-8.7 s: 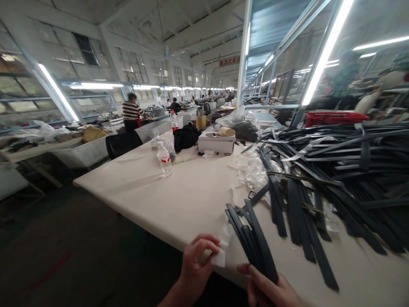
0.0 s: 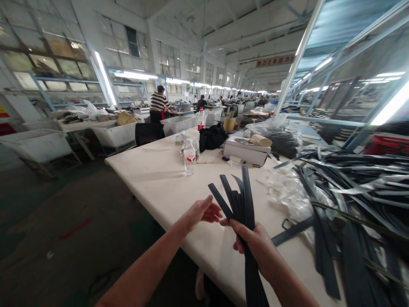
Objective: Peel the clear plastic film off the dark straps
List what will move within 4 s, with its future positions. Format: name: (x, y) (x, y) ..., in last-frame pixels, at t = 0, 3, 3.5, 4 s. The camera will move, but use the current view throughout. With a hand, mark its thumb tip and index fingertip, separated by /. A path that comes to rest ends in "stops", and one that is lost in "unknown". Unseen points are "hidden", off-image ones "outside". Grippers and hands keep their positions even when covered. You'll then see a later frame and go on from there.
bundle of dark straps: (243, 217) hidden (200, 288) (219, 292)

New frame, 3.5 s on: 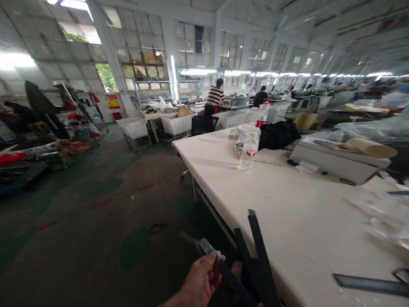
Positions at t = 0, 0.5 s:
bundle of dark straps: (253, 273) (276, 288)
left hand: (220, 255)/(222, 259) (238, 267)/(242, 274)

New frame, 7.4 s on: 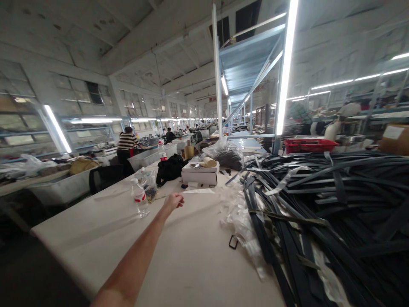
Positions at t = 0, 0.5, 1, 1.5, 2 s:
clear plastic film strip: (197, 192) (157, 257) (170, 301) (183, 296) (183, 299)
left hand: (185, 195)/(185, 198) (165, 303)/(165, 303) outside outside outside

